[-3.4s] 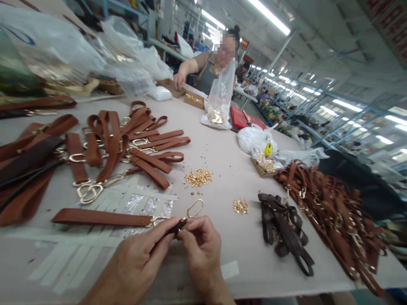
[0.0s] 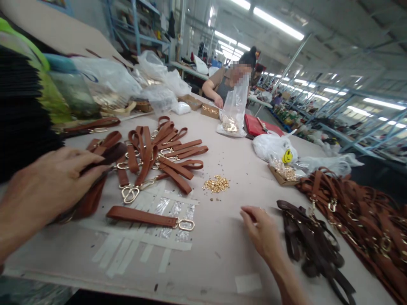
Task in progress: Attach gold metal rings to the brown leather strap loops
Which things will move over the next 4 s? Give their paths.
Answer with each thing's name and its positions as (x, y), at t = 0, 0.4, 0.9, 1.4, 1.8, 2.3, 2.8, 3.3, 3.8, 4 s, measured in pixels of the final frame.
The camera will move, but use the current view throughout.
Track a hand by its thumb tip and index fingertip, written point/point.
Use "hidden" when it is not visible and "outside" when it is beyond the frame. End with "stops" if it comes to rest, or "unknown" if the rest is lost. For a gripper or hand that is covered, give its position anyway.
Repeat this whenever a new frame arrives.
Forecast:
dark brown leather strap loop with gold clasp: (105, 161) (155, 232) (156, 217) (177, 233) (182, 235) (192, 236) (190, 236) (191, 246) (191, 233) (192, 232)
left hand: (109, 172)/(113, 165) (135, 238)/(152, 242) (159, 221)/(166, 210) (183, 238)/(194, 219) (186, 241)/(201, 219) (189, 245)/(200, 226) (194, 231)/(197, 225) (203, 242)/(203, 232) (201, 236)/(206, 232) (200, 235)/(207, 231)
right hand: (245, 212)/(242, 210) (217, 199)/(216, 203) (224, 205)/(220, 208) (197, 233)/(196, 233) (198, 233)/(196, 235) (200, 234)/(209, 232) (258, 213)/(254, 207) (254, 209)/(246, 205) (212, 232)/(218, 228) (207, 234)/(207, 232)

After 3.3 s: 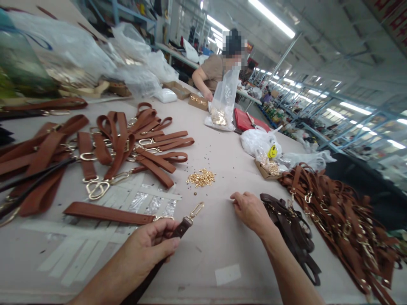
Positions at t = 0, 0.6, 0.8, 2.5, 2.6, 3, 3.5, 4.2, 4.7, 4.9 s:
dark brown leather strap loop with gold clasp: (167, 246) (171, 231) (172, 230) hidden hidden hidden hidden hidden hidden hidden
dark brown leather strap loop with gold clasp: (35, 180) (35, 180) (35, 180) hidden hidden hidden (132, 205) (161, 228) (168, 229) (172, 233)
right hand: (239, 202)/(231, 199) (192, 228)/(199, 223) (187, 230)/(187, 229) (250, 213)/(246, 207) (220, 207)/(213, 203) (195, 195)/(189, 192) (197, 205)/(196, 207) (175, 229)/(175, 227) (180, 229)/(184, 226) (187, 229)/(195, 226)

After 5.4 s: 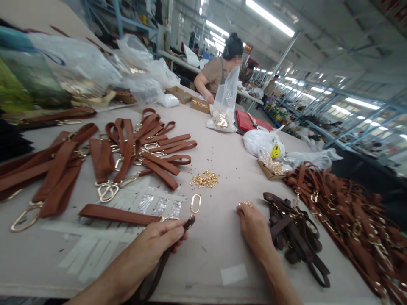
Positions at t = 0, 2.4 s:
bunch of dark brown leather straps: (295, 233) (316, 243)
left hand: (188, 228)/(191, 233) (325, 214)/(308, 214)
right hand: (243, 212)/(237, 212) (306, 215)/(304, 206)

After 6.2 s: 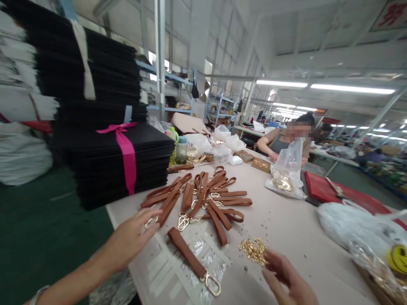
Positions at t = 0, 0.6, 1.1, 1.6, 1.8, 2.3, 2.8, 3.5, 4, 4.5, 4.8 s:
bunch of tan leather straps with gold clasps: (200, 199) (200, 199) (201, 209) (201, 208) (204, 206) (208, 207) (201, 202) (187, 212) (182, 207) (175, 204) (175, 202)
tan leather strap loop with gold clasp: (189, 256) (189, 256) (189, 256) (189, 256) (208, 252) (225, 229) (223, 225) hidden hidden hidden hidden
tan leather strap loop with gold clasp: hidden hidden hidden hidden hidden hidden hidden (227, 218) (224, 210) (211, 219) (201, 226)
left hand: (160, 221)/(165, 213) (167, 208)/(166, 192) (168, 206)/(166, 190) (185, 238)/(185, 237) (197, 222)/(196, 223) (217, 194)/(221, 195) (217, 190)/(219, 192) (190, 199)/(186, 200) (198, 224)/(205, 212) (173, 237)/(184, 238) (169, 234)/(179, 235)
right hand: (259, 260)/(258, 243) (215, 177)/(214, 172) (219, 181)/(223, 184) (223, 193)/(226, 192) (223, 194)/(225, 192) (220, 192)/(223, 194) unknown

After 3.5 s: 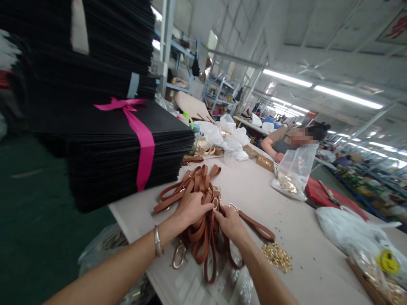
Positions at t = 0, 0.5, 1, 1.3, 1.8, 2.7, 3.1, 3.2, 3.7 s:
bunch of tan leather straps with gold clasps: (200, 212) (198, 207) (186, 202) stops
tan leather strap loop with gold clasp: (256, 225) (246, 214) (238, 226) (232, 236) (266, 296) (289, 296) (288, 265) (292, 268) (291, 271)
left hand: (213, 202)/(207, 203) (233, 236)/(238, 221) (200, 247)/(214, 249) (200, 246)/(211, 248) (266, 269)/(255, 261) (297, 267)/(287, 259) (302, 257)/(303, 255) (304, 261)/(308, 261) (300, 268)/(309, 270)
right hand: (213, 212)/(209, 213) (251, 220)/(246, 213) (220, 245)/(217, 236) (231, 244)/(226, 231) outside/(257, 284) (292, 281)/(282, 272) (304, 269)/(300, 269) stops

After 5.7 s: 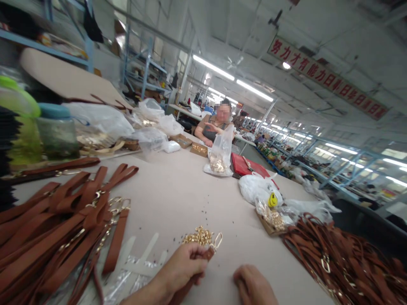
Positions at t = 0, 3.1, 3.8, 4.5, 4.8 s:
tan leather strap loop with gold clasp: (194, 273) outside stops
tan leather strap loop with gold clasp: (116, 240) (120, 220) (139, 232) (182, 255) (182, 261)
left hand: (210, 266)/(209, 260) (130, 223)/(132, 223) (162, 213)/(162, 202) (201, 241)/(205, 234) (200, 246)/(206, 239)

